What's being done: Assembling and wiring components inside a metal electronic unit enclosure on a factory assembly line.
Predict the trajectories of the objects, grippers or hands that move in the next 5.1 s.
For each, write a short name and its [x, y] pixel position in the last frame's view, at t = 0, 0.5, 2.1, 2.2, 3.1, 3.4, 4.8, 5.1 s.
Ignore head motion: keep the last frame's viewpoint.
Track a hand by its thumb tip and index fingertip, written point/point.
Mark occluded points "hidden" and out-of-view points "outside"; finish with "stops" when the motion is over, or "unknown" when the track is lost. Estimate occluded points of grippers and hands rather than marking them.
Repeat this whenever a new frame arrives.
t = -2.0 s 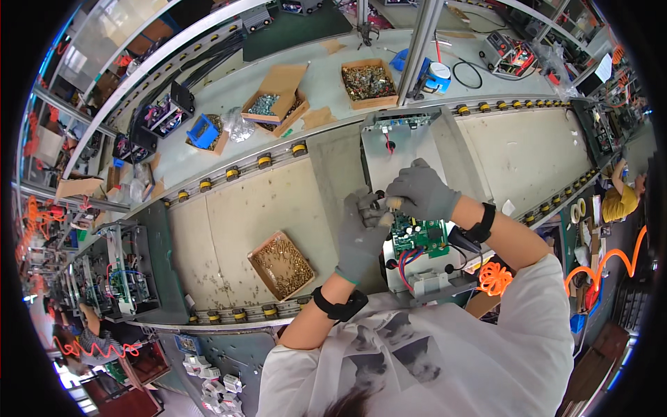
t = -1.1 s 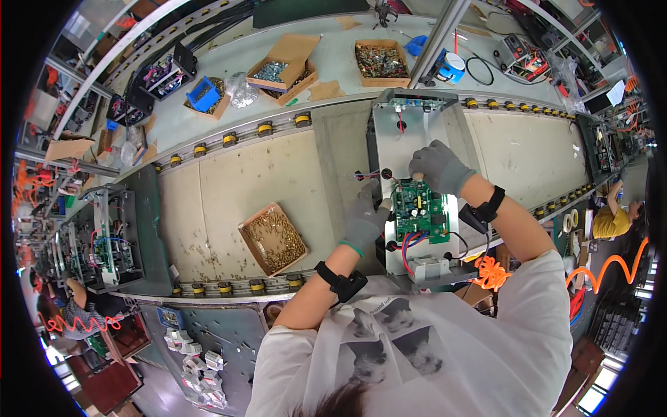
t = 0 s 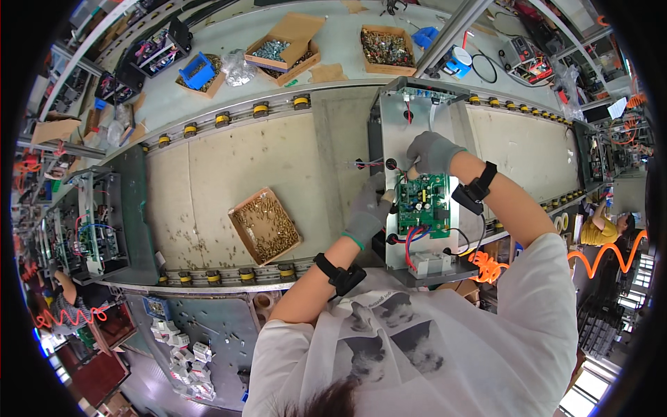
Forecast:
metal electronic unit enclosure: [422, 185] [417, 185] [401, 172] stops
left hand: [391, 193]/[381, 176] [382, 176]/[381, 172] [386, 179]/[377, 174] [388, 179]/[379, 175] [381, 182]/[373, 176] [390, 186]/[388, 182] [403, 173]/[406, 173] [408, 147]/[416, 151]
right hand: [413, 174]/[410, 161] [419, 173]/[415, 151] [462, 229]/[462, 221] [467, 223]/[466, 216] [484, 206]/[496, 189] [489, 212]/[504, 195] [480, 168]/[488, 157] [475, 157]/[480, 148]

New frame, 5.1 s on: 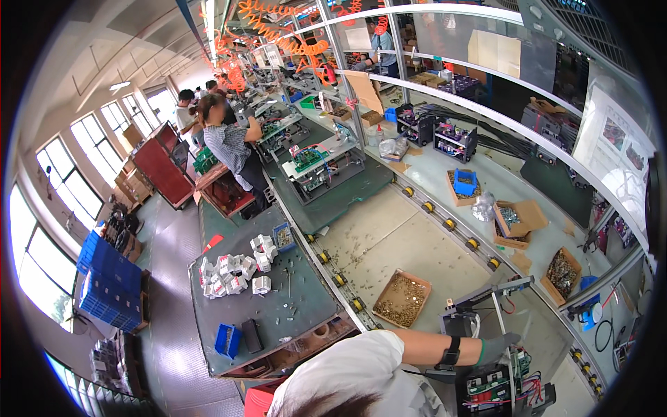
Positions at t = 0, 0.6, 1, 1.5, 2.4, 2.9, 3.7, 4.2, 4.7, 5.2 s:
metal electronic unit enclosure: [497, 357] [504, 361] [511, 346] [495, 353] [493, 344] stops
left hand: [519, 338]/[519, 345] [496, 330]/[500, 322] [467, 340]/[474, 330] [453, 366]/[457, 358] [396, 311]/[397, 307] [401, 315]/[401, 315] [401, 310]/[402, 307] [399, 316]/[401, 312] [400, 319]/[401, 320] [394, 323]/[399, 321]
right hand: [540, 389]/[549, 386] [534, 398]/[537, 396] [521, 396]/[531, 400] [502, 407]/[517, 411] [521, 401]/[528, 403] [520, 400]/[526, 404] [520, 400]/[525, 404] [518, 406]/[524, 412] [522, 412]/[527, 416] [538, 404]/[542, 408]

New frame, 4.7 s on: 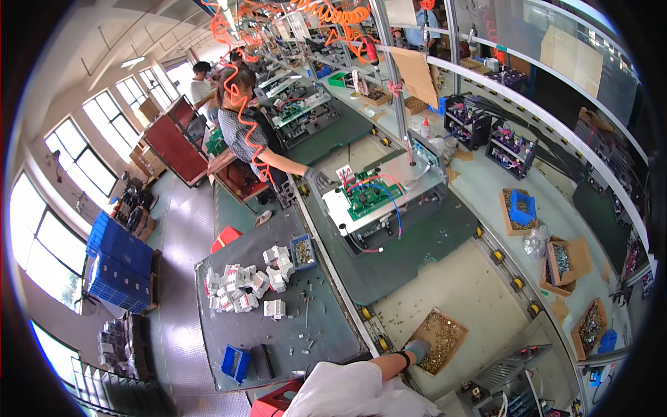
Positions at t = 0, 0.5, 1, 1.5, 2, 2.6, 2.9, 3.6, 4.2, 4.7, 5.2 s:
metal electronic unit enclosure: [513, 394] [513, 394] [514, 404] [515, 410] stops
left hand: [424, 348]/[424, 348] [417, 353]/[423, 350] [418, 354]/[425, 348] [420, 347]/[429, 344] [421, 335]/[423, 336] [422, 363]/[430, 356] [431, 377]/[436, 375] outside outside outside outside

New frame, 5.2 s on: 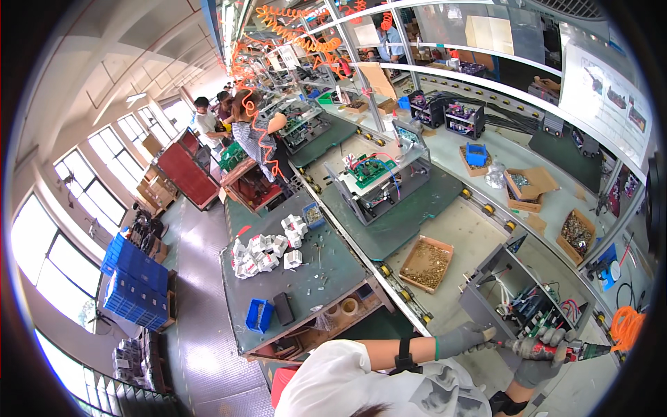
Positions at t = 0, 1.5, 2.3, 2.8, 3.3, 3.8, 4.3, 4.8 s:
red pneumatic screwdriver: [548, 350] [629, 280] [628, 299] [622, 312] [619, 314] [612, 315] [610, 319] [603, 324]
left hand: [495, 329]/[484, 347] [510, 323]/[508, 321] [526, 276]/[531, 269] [526, 278]/[531, 271] [532, 275]/[525, 280] [526, 283]/[523, 275] [520, 290]/[515, 278] [517, 296]/[519, 287]
right hand: [562, 345]/[565, 333] [593, 370]/[597, 364] [579, 368]/[584, 364] [577, 365]/[581, 361] [574, 366]/[578, 363] [574, 363]/[578, 360] [572, 366]/[576, 364] [568, 368]/[575, 364]

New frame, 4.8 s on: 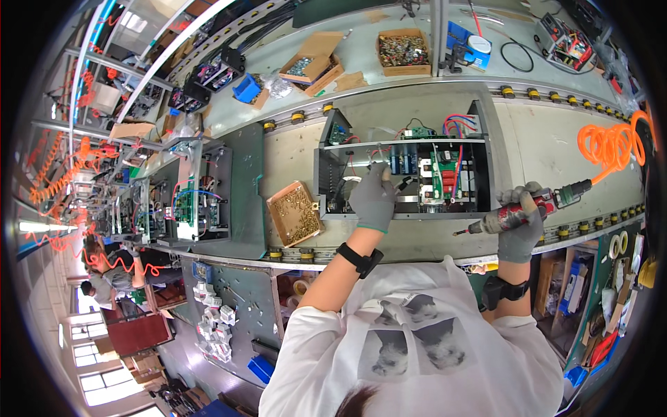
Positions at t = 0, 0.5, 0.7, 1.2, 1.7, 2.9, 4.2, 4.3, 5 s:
red pneumatic screwdriver: [523, 211] [520, 211] [510, 205] [493, 200] [492, 202] [491, 202] [511, 172] [502, 158] [467, 151]
left hand: [388, 175]/[383, 165] [413, 191]/[417, 175] [415, 203]/[418, 195] [383, 208]/[380, 204] [407, 209]/[403, 207] [409, 196]/[411, 195] [410, 200]/[409, 198] stops
right hand: [523, 197]/[528, 184] [523, 197]/[524, 184] [507, 196]/[509, 183] [485, 205]/[481, 193] [480, 210]/[478, 198] [476, 206]/[477, 200] [495, 171]/[491, 162] [485, 155]/[484, 144] [437, 157]/[445, 142]

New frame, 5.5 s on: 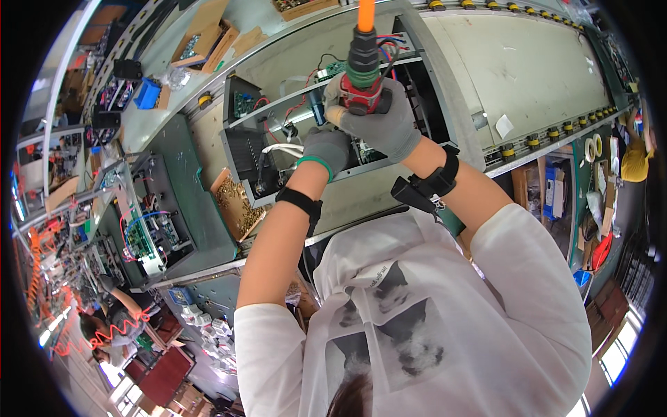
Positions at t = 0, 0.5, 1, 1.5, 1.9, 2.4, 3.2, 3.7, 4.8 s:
red pneumatic screwdriver: [361, 89] [365, 102] [389, 101] [394, 109] [433, 111] [445, 105] [450, 108] [469, 101] [498, 112]
left hand: [340, 148]/[340, 143] [348, 143]/[351, 137] [355, 145]/[355, 135] [359, 138]/[357, 130] [340, 161]/[352, 151] [332, 157]/[349, 150] [339, 159]/[362, 174] [320, 148]/[314, 145] [308, 139]/[312, 127]
right hand: [332, 120]/[333, 88] [336, 128]/[333, 109] [349, 127]/[348, 107] [356, 125]/[359, 97] [440, 90]/[442, 65] [462, 84]/[450, 59] [476, 78]/[466, 67] [488, 74]/[476, 61] [509, 91]/[502, 75]

